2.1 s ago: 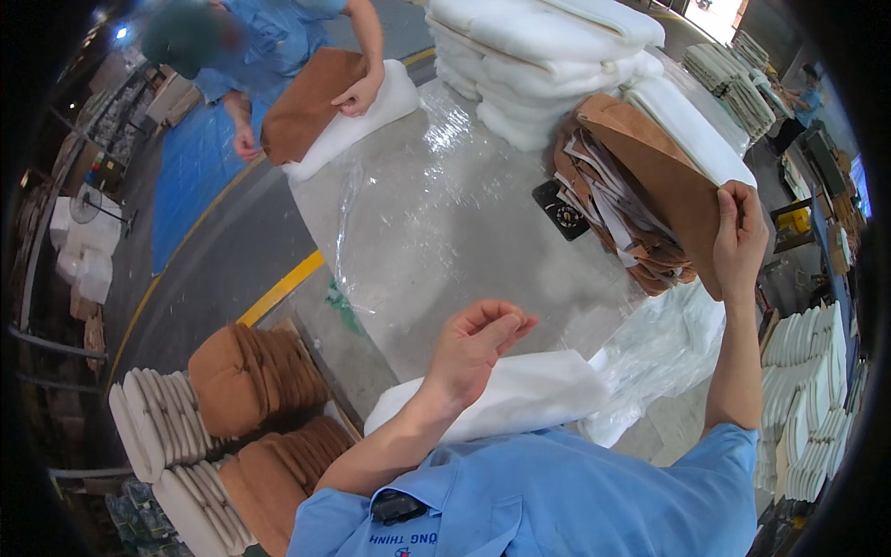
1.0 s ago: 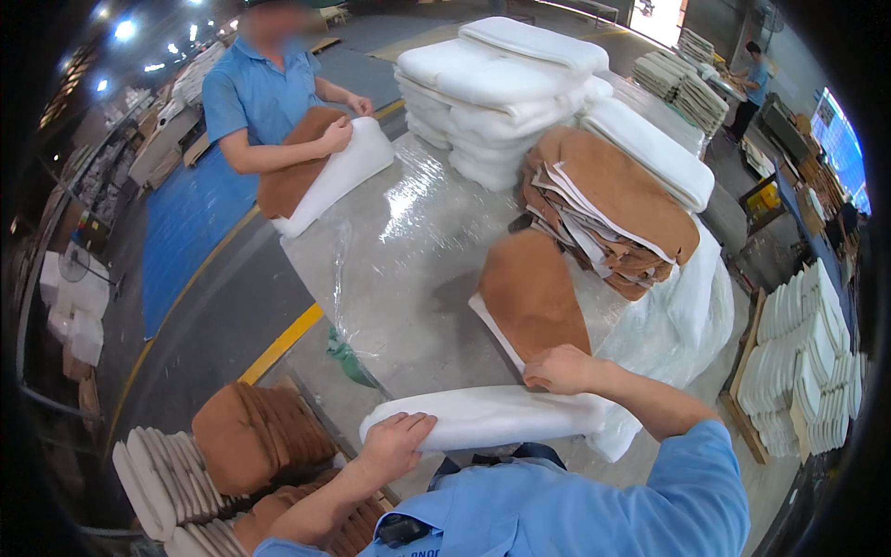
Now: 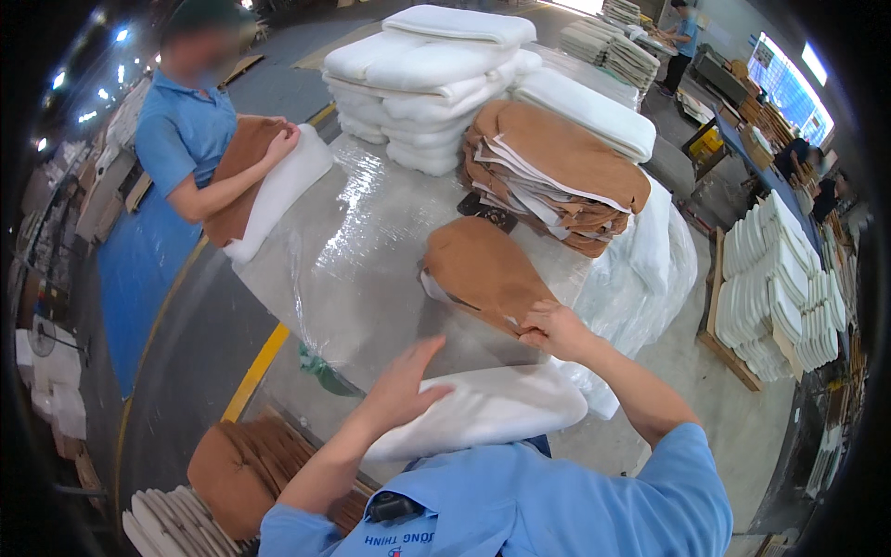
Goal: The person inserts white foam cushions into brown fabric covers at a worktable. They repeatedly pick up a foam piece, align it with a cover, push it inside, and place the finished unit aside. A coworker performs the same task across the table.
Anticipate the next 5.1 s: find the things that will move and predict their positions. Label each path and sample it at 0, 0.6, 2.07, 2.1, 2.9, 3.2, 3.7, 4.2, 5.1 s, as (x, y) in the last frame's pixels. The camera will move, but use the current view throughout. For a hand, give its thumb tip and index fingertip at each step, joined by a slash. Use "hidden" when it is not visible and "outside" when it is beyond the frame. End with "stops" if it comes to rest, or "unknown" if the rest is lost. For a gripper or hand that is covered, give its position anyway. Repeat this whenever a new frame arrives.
brown fabric cover: (487, 276) (504, 316) (504, 370) (505, 368) (601, 334) (497, 451) (467, 390) (438, 404) (429, 396)
left hand: (447, 395)/(439, 346) (487, 357)/(482, 340) (495, 346)/(518, 345) (490, 340)/(514, 340) (429, 374)/(512, 361) (401, 425)/(446, 408) (364, 440)/(385, 437) (366, 460)/(359, 448) (381, 421)/(362, 399)
right hand: (524, 340)/(525, 331) (541, 353)/(552, 342) (556, 360)/(557, 347) (555, 359)/(556, 347) (742, 256)/(728, 228) (495, 290)/(482, 286) (410, 385)/(413, 378) (399, 399)/(403, 389) (383, 357)/(386, 351)

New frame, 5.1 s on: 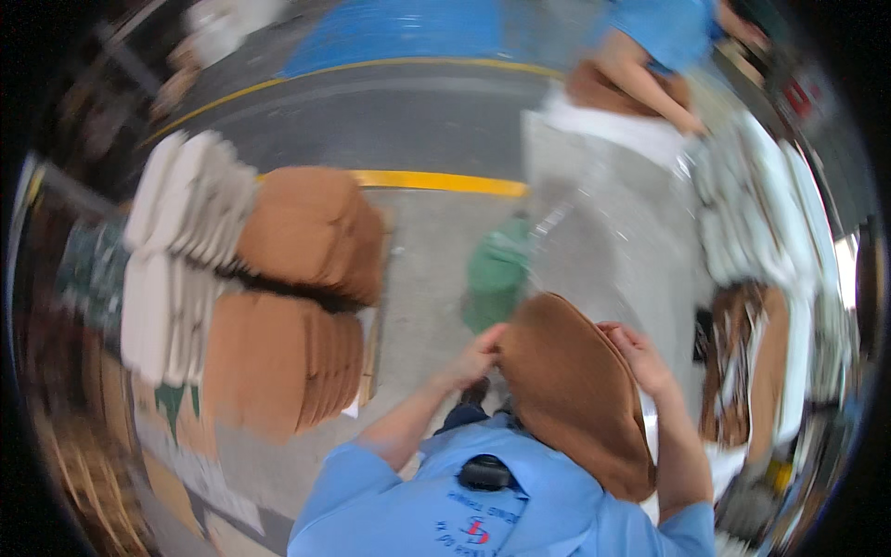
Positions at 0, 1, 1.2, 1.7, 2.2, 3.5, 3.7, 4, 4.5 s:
brown fabric cover: (574, 393) (622, 405) (617, 400) (615, 391) (567, 411) (575, 474) (578, 473) (583, 462) (613, 448)
left hand: (508, 354)/(518, 324) (524, 354)/(542, 329) (526, 355)/(548, 330) (524, 347)/(543, 331) (520, 260)/(530, 258) (585, 489)/(567, 476) (581, 496)/(578, 485) (587, 497)/(585, 491) (587, 486)/(584, 475)
right hand: (606, 340)/(594, 331) (681, 468)/(692, 458) (691, 460)/(698, 455) (677, 480)/(683, 476) (604, 520)/(615, 514) (568, 515)/(583, 518) (565, 506)/(605, 501) (568, 480)/(586, 468) (571, 480)/(564, 491)

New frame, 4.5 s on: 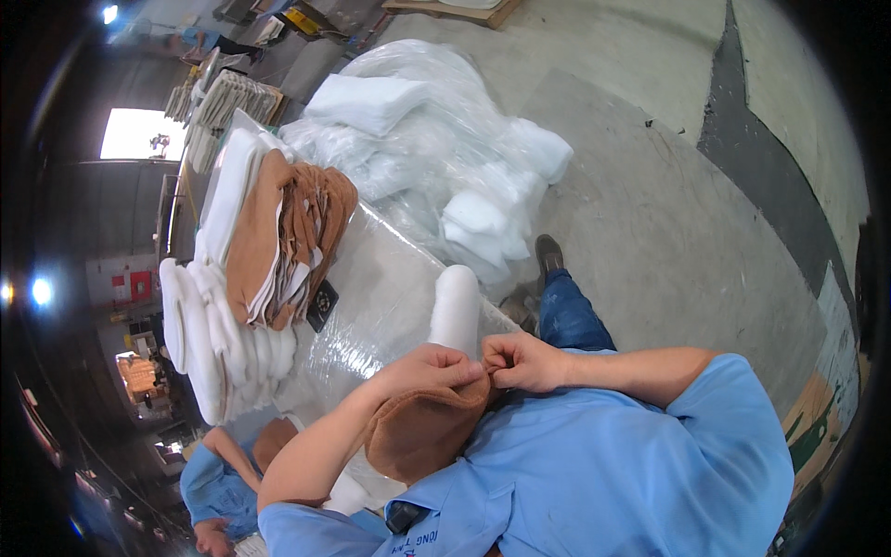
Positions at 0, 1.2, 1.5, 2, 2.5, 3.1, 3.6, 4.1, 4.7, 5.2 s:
brown fabric cover: (425, 426) (435, 420) (437, 416) (432, 413) (428, 411) (428, 359) (425, 325) (431, 331) (477, 354) (477, 362)
white foam cushion: (454, 315) (454, 315) (454, 315) (454, 315) (454, 315) (454, 315) (454, 315) (454, 315) (462, 288) (453, 285)
left hand: (475, 371)/(473, 380) (477, 368)/(469, 360) (483, 368)/(473, 365) (471, 355)/(457, 356) (475, 358)/(459, 361) (455, 298)/(448, 297) (444, 273)/(437, 287) (452, 273)/(448, 289) (453, 301)/(461, 309) (438, 317)/(444, 323)
right hand: (490, 379)/(504, 369) (489, 375)/(487, 362) (485, 367)/(484, 358) (482, 354)/(472, 356) (480, 366)/(483, 363) (463, 307)/(467, 308) (450, 276)/(453, 287) (460, 282)/(467, 293) (498, 289)/(504, 300) (495, 282)/(491, 290)

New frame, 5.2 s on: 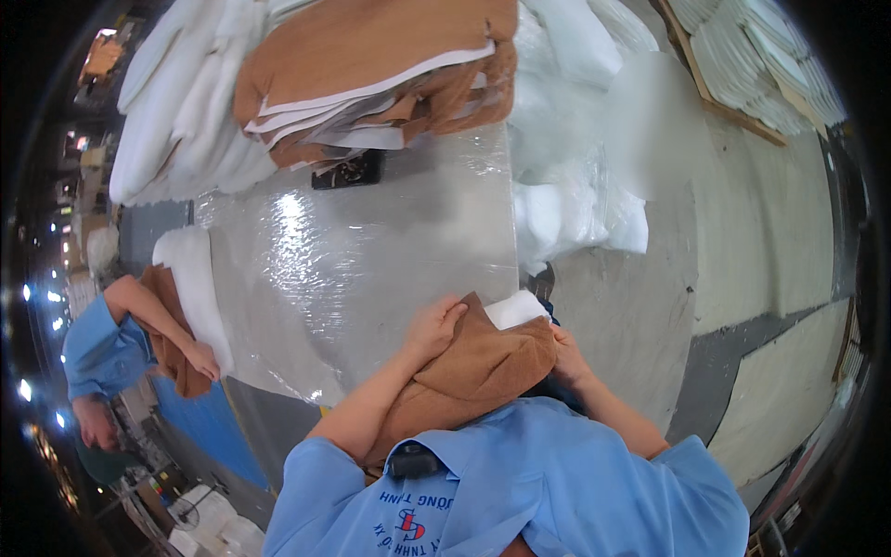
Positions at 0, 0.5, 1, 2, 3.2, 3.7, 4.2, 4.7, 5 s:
brown fabric cover: (462, 376) (456, 387) (445, 386) (494, 337) (535, 354) (535, 357) (522, 356) (533, 350) (529, 350)
white foam cushion: (515, 311) (536, 306) (373, 390) (569, 228) (547, 284) (553, 288) (550, 286) (555, 273) (551, 273)
left hand: (465, 308)/(460, 312) (371, 327)/(371, 323) (440, 420)/(436, 395) (484, 315)/(500, 319) (528, 265)/(523, 280) (549, 262)/(542, 277) (555, 261)/(546, 275) (555, 271)/(546, 275) (552, 272)/(543, 284)
right hand: (536, 329)/(523, 326) (562, 313)/(551, 305) (408, 354)/(418, 338) (522, 320)/(504, 307) (554, 310)/(525, 315) (546, 326)/(522, 328) (533, 326)/(516, 327) (577, 272)/(569, 273) (571, 267)/(573, 275)

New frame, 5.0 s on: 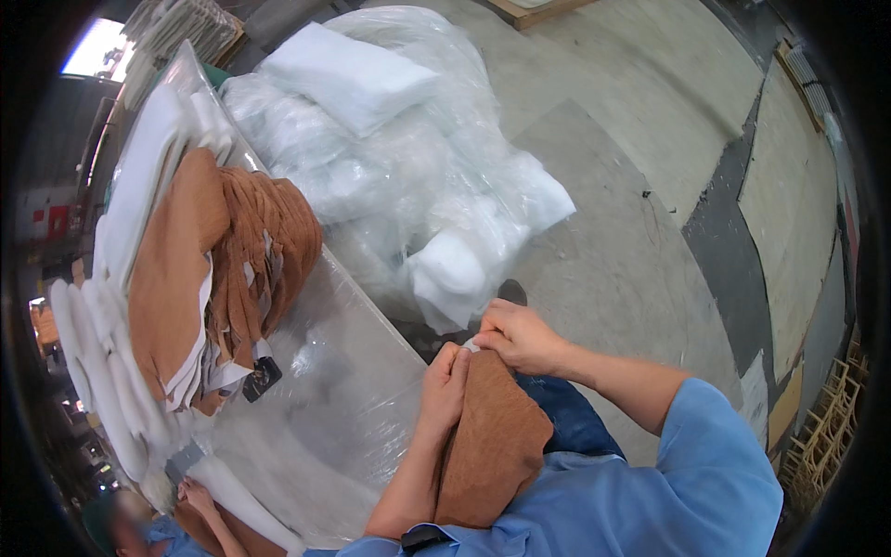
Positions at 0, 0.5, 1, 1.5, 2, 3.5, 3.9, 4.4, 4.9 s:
brown fabric cover: (490, 439) (466, 439) (505, 442) (516, 435) (524, 450) (485, 451) (468, 444) (482, 449) (486, 448)
white foam cushion: (472, 344) (462, 427) (499, 441) (511, 435) (514, 454) (485, 451) (468, 444) (479, 451) (486, 448)
left hand: (467, 350)/(468, 364) (450, 342)/(455, 359) (493, 358)/(494, 373) (502, 348)/(499, 364) (524, 353)/(511, 366) (491, 363)/(487, 379) (485, 357)/(492, 372) (455, 413)/(443, 408) (409, 426)/(406, 422)
right hand: (475, 338)/(488, 339) (468, 327)/(474, 342) (505, 345)/(513, 353) (509, 347)/(520, 358) (531, 345)/(536, 357) (492, 369)/(492, 385) (498, 351)/(490, 370) (523, 342)/(519, 357) (490, 375)/(500, 359)

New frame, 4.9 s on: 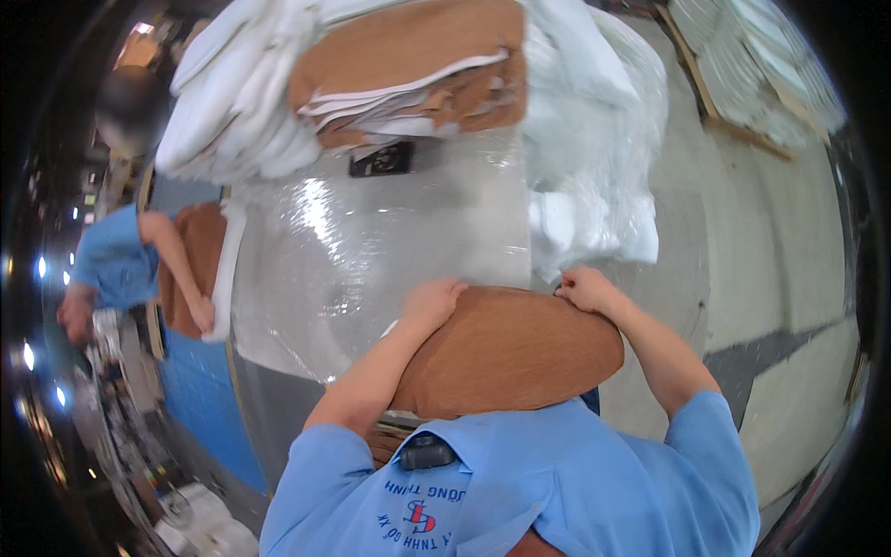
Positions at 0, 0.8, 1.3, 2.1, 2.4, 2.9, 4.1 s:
brown fabric cover: (504, 351) (466, 277) (437, 330) (503, 352) (509, 350) (497, 347) (486, 338)
white foam cushion: (504, 351) (461, 274) (448, 316) (514, 334) (517, 335) (503, 335) (487, 332)
left hand: (467, 286)/(459, 287) (446, 294)/(462, 266) (432, 285)/(449, 276) (553, 309)/(559, 299) (544, 309)/(554, 306) (549, 302)/(542, 300) (544, 317)/(538, 304)
right hand: (555, 294)/(565, 292) (523, 290)/(511, 299) (494, 316)/(504, 294) (535, 334)/(534, 333) (539, 322)/(539, 318) (541, 304)/(540, 302) (540, 315)/(526, 319)

